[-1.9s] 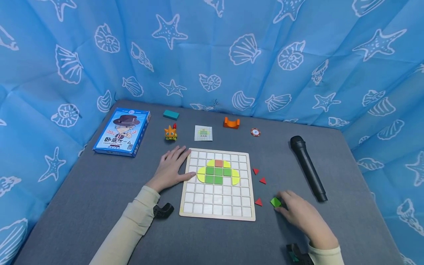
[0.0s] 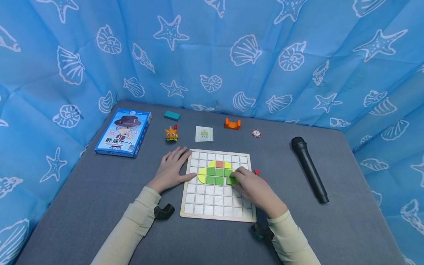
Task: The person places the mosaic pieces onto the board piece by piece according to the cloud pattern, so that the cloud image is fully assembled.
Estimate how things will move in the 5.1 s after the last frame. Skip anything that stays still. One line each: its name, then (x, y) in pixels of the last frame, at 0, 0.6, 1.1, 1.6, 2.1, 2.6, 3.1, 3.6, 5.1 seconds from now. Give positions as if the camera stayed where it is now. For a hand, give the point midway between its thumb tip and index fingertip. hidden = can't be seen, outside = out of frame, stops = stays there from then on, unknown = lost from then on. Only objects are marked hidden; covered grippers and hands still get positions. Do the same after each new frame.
red triangle tile: (256, 172) (256, 172) (256, 172) (256, 172) (257, 172) (256, 172) (254, 170) (237, 176) (209, 191)
right hand: (235, 183) (233, 185) (233, 185) (242, 180) (263, 173) (260, 173) (257, 172) (241, 180) (213, 193)

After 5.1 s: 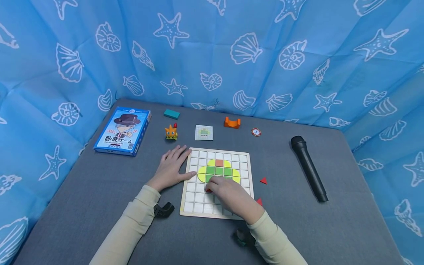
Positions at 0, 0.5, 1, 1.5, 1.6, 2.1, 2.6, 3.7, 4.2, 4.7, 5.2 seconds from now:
red triangle tile: (264, 180) (264, 180) (264, 180) (263, 180) (263, 180) (263, 180) (260, 182) (217, 190) stops
right hand: (213, 192) (217, 191) (214, 192) (258, 178) (264, 178) (267, 181) (265, 180) (222, 189) (221, 190) (222, 190) (256, 188)

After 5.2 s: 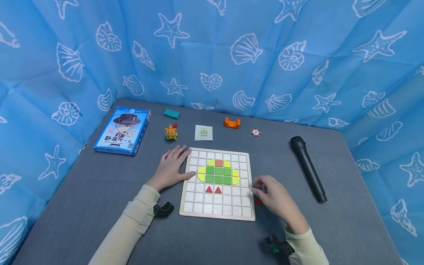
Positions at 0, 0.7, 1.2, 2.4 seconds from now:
red triangle tile: (259, 202) (257, 198) (256, 197) (232, 191)
right hand: (256, 188) (262, 197) (258, 198) (238, 190)

